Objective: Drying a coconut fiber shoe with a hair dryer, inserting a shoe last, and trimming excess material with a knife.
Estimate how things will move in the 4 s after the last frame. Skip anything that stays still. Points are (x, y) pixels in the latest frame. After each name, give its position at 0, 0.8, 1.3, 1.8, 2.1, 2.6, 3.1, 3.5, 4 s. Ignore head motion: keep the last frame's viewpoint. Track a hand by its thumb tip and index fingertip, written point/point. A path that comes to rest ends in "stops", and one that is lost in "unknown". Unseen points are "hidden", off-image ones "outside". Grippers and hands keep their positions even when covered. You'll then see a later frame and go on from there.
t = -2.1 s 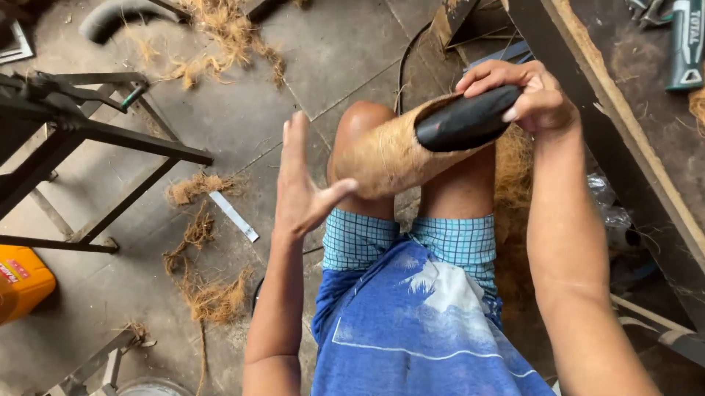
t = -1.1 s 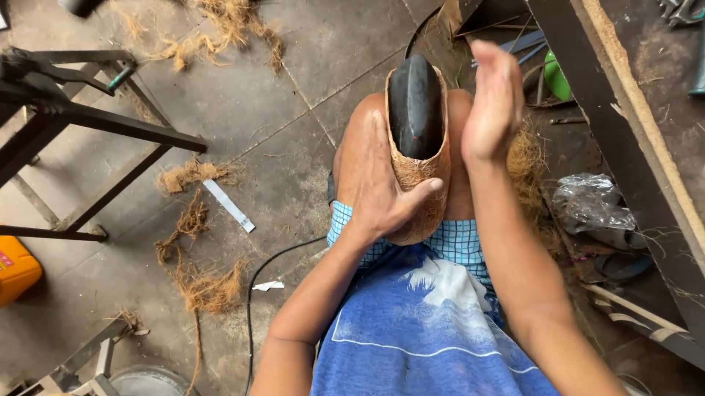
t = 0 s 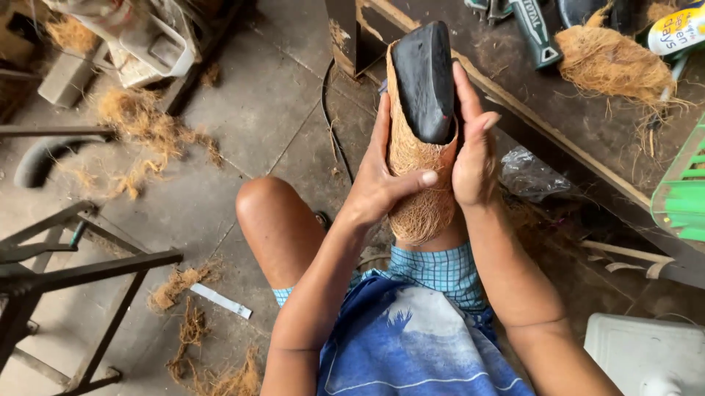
coconut fiber shoe: (421, 165) (455, 146) (453, 113) (436, 22) (424, 30) (416, 6) outside outside outside
black split-toe shoe last: (424, 93) (456, 79) (448, 37) outside outside outside outside outside outside
left hand: (433, 175)/(385, 95) (457, 155)/(421, 86) (462, 111)/(410, 46) (443, 16)/outside (433, 17)/outside outside (421, 13)/outside (407, 6)/outside outside
right hand: (494, 120)/(457, 66) (535, 129)/(494, 99) (505, 156)/(491, 125) (516, 148)/(502, 123) (519, 139)/(503, 115) (588, 27)/(591, 3) outside outside outside

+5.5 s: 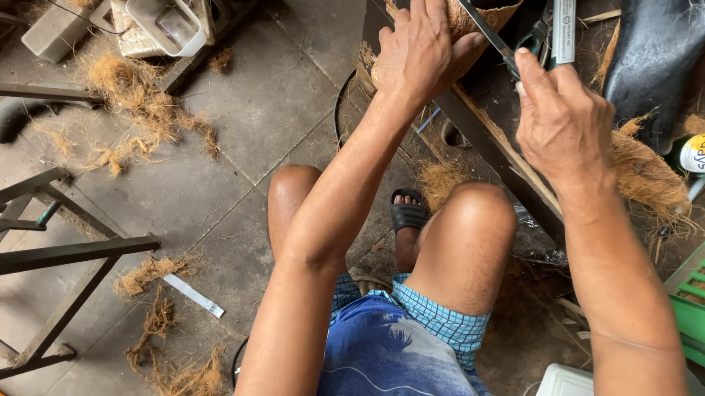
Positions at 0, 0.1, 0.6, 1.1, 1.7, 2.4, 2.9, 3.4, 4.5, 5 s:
black-handled knife: (501, 46) (502, 46) (508, 49) (506, 45) (487, 30) (489, 31) (515, 46) (600, 69) (485, 7) (486, 5)
left hand: (483, 34)/outside (482, 34)/outside (481, 35)/outside (477, 38)/(435, 10) (476, 35)/(436, 8) (478, 37)/(438, 5) (475, 36)/(439, 2) (477, 36)/(435, 7) (467, 65)/outside (467, 69)/outside
right hand: (518, 81)/(520, 50) (518, 79)/(521, 48) (526, 77)/(529, 51) (528, 69)/(531, 45) (500, 45)/(505, 20) (503, 47)/(505, 20) (544, 74)/(543, 49) (622, 109)/(627, 71) (493, 20)/outside (501, 18)/outside

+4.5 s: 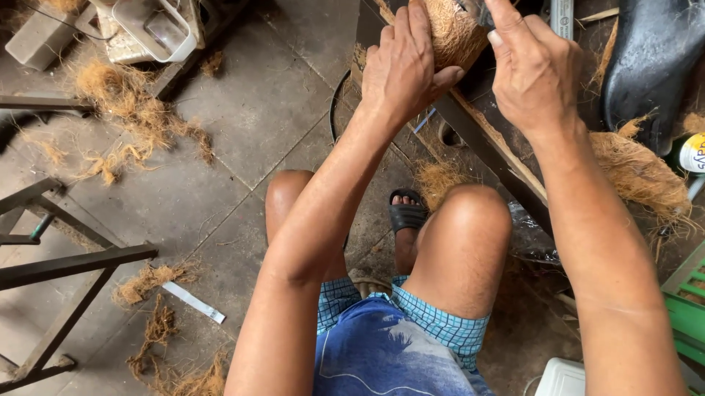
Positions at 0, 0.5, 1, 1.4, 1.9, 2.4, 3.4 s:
black-handled knife: (483, 13) (484, 12) (487, 16) (483, 10) (467, 9) (464, 14) (475, 22)
left hand: (465, 71)/outside (464, 74)/outside (462, 76)/outside (462, 75)/outside (455, 40)/outside (452, 39)/outside (452, 40)/(436, 17)
right hand: (491, 26)/outside (499, 24)/outside (505, 31)/outside (503, 28)/outside (499, 42)/(481, 10) (506, 58)/(481, 27) (516, 52)/(490, 24)

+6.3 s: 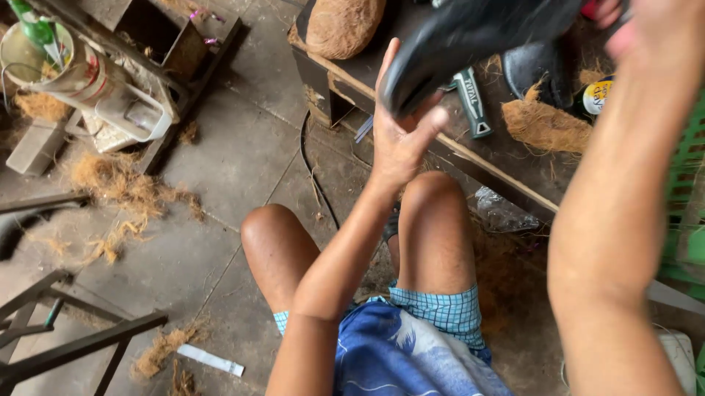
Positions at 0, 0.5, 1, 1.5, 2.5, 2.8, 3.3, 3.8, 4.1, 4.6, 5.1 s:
coconut fiber shoe: (345, 22) (345, 22) (345, 22) (345, 22) (353, 7) (358, 15) hidden hidden hidden hidden hidden
black split-toe shoe last: (474, 35) (327, 160) (335, 223) (348, 256) (347, 206) (352, 157) (344, 94) (372, 49) (376, 45) (373, 40) (372, 50)
black split-toe shoe last: (536, 68) (536, 68) (536, 68) (536, 68) (536, 68) (536, 68) (536, 68) (536, 68) (520, 30) outside (424, 62)
left hand: (436, 111)/(396, 55) (277, 150)/(277, 142) (299, 183)/(302, 198) (314, 216)/(321, 216) (303, 154)/(305, 153) (317, 99)/(317, 105) (310, 37)/(315, 50) outside outside (352, 9)/(314, 7) (345, 80)/(362, 91)
right hand: outside (518, 43)/(531, 63) unknown

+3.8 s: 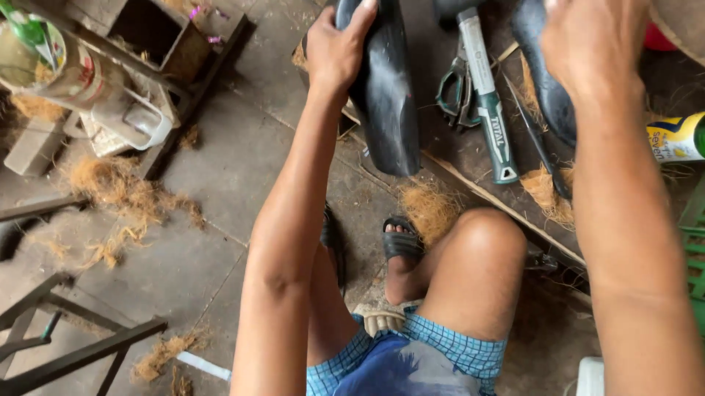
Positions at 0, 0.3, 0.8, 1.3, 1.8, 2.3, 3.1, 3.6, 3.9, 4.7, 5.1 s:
black split-toe shoe last: (383, 82) (389, 73) (386, 77) (383, 86) (362, 84) (355, 97) (375, 125) (346, 62) (343, 36) (352, 6) outside
black split-toe shoe last: (545, 66) (555, 64) (535, 28) (442, 111) (422, 88) (416, 85) (433, 98) (405, 53) (414, 52) (419, 27) (420, 25)
left hand: (369, 6)/(359, 21) (384, 9)/(356, 1) (362, 48)/(319, 33) (351, 123)/(370, 128) (346, 128)/(356, 128) (370, 147)/(366, 130) (427, 197)/(425, 172) (350, 69)/(338, 67) (343, 33)/(308, 16) (400, 36)/outside (398, 5)/outside

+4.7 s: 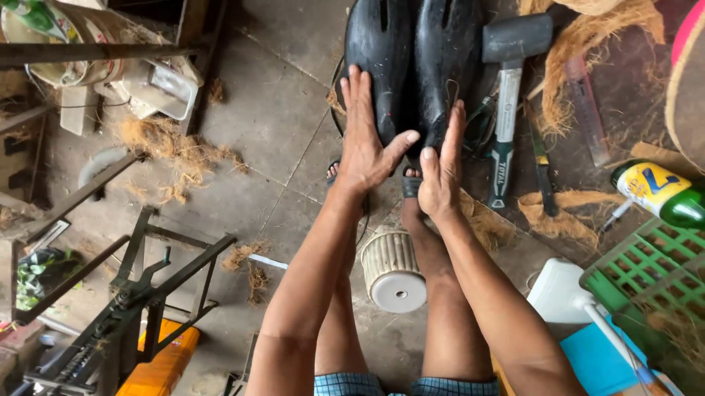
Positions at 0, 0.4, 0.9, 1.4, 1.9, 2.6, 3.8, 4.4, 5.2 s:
black-handled knife: (540, 156) (540, 156) (539, 162) (517, 94) (430, 78) (427, 79) (435, 93) (434, 92) (432, 86)
left hand: (422, 135)/(365, 69) (421, 120)/(361, 65) (455, 139)/(374, 88) (455, 131)/(372, 93) (455, 128)/(368, 91) (454, 127)/(366, 91) (454, 128)/(363, 103) stops
right hand: (430, 148)/(457, 109) (433, 144)/(460, 107) (540, 199)/(560, 176) (560, 115)/(549, 118) (472, 71)/(470, 64) (472, 68)/(470, 63) (476, 77)/(472, 78) (474, 77)/(472, 80) (470, 73)/(470, 75)

